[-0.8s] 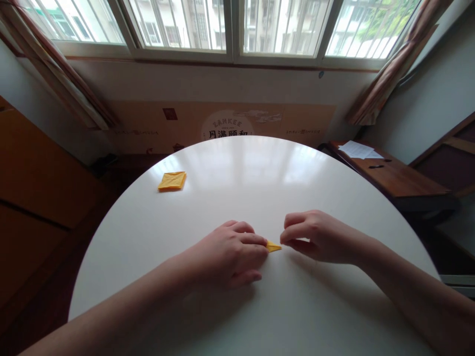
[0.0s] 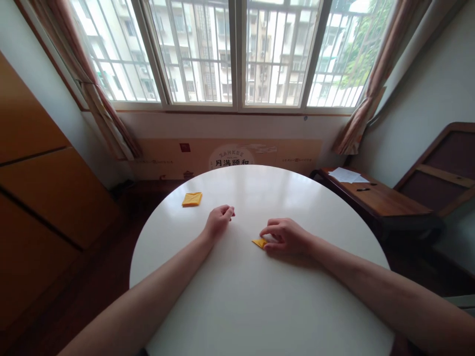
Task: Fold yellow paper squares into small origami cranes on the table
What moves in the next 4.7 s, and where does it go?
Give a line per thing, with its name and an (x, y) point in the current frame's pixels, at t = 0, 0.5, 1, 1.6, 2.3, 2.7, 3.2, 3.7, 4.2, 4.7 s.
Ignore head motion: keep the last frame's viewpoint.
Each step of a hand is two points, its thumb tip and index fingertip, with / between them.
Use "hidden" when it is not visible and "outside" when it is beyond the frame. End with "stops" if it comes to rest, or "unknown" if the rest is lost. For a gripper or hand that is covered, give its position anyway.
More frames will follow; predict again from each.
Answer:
small yellow diamond-shaped origami piece: (260, 243) (260, 241) (254, 206) (256, 201) (257, 204) stops
left hand: (235, 207)/(234, 217) (235, 206)/(233, 206) (235, 200)/(234, 202) (250, 204)/(251, 199) (253, 208)/(256, 208) (254, 208)/(259, 211) (254, 204)/(252, 206) (255, 206)/(255, 213) (254, 206)/(254, 214) (257, 209)/(255, 215)
right hand: (267, 248)/(261, 240) (263, 244)/(265, 239) (252, 212)/(253, 213) (254, 206)/(252, 208) (254, 208)/(251, 212) (257, 207)/(253, 212) (258, 204)/(256, 212) (256, 205)/(254, 214) stops

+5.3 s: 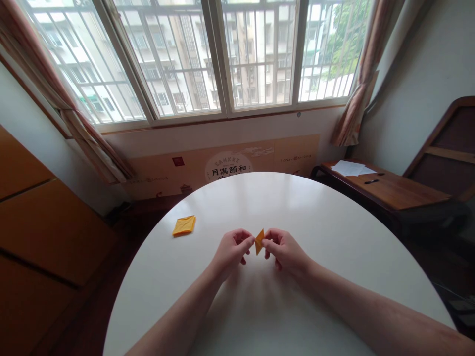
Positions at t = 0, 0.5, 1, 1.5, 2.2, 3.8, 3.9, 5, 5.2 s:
small yellow diamond-shaped origami piece: (259, 241) (253, 242) (256, 257) stops
left hand: (257, 238)/(256, 243) (253, 242)/(251, 245) (251, 252)/(251, 256) (249, 226)/(238, 250) (275, 263)/(279, 272) (260, 252)/(251, 277) (262, 249)/(255, 277) (264, 246)/(269, 261) (263, 248)/(269, 257)
right hand: (260, 242)/(261, 246) (268, 226)/(272, 233) (278, 216)/(284, 233) (266, 241)/(269, 250) (252, 321)/(229, 304) outside (245, 352)/outside (258, 329)/(254, 334) (255, 333)/(252, 338)

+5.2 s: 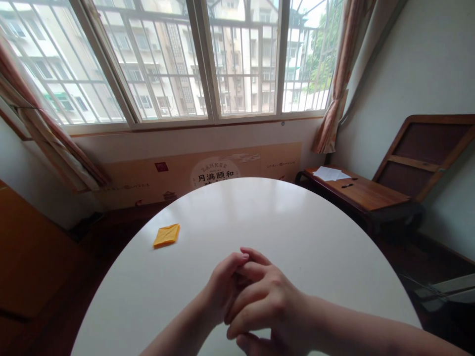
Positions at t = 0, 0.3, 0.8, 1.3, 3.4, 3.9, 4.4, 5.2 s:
left hand: (248, 254)/(254, 263) (252, 255)/(249, 276) (262, 260)/(256, 286) (265, 280)/(255, 284) (297, 320)/(289, 313) (252, 243)/(248, 280) (257, 248)/(259, 277) (262, 275)/(274, 244)
right hand: (240, 343)/(237, 349) (238, 343)/outside (235, 316)/(229, 330) (270, 254)/(263, 270) (265, 264)/(257, 278) (240, 255)/(239, 235) (236, 263)/(230, 257) (259, 248)/(241, 234)

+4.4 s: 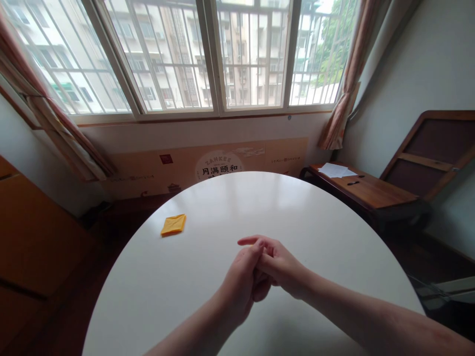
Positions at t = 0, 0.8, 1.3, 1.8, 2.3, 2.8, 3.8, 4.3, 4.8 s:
left hand: (268, 237)/(268, 266) (273, 263)/(284, 234) (306, 330)/(299, 252) (302, 297)/(311, 289) (304, 301)/(287, 238) outside/(303, 327) (318, 330)/(314, 267) (331, 347)/(321, 296) (303, 314)/(304, 271)
right hand: (245, 251)/(238, 246) (270, 237)/(251, 223) (258, 266)/(240, 261) (258, 277)/(248, 258) (276, 233)/(265, 204) (258, 283)/(244, 246) (274, 228)/(259, 266) (269, 241)/(276, 275) unknown

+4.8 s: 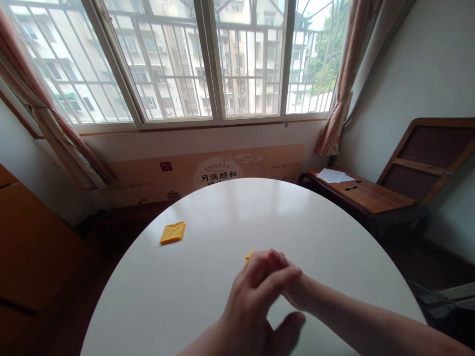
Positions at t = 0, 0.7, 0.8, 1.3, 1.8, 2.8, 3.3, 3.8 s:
left hand: (299, 319)/(300, 275) (278, 284)/(274, 248) (273, 274)/(264, 238) (265, 251)/(259, 257) (230, 230)/(243, 256) (270, 255)/(260, 274) (257, 249)/(267, 272) (274, 266)/(266, 288)

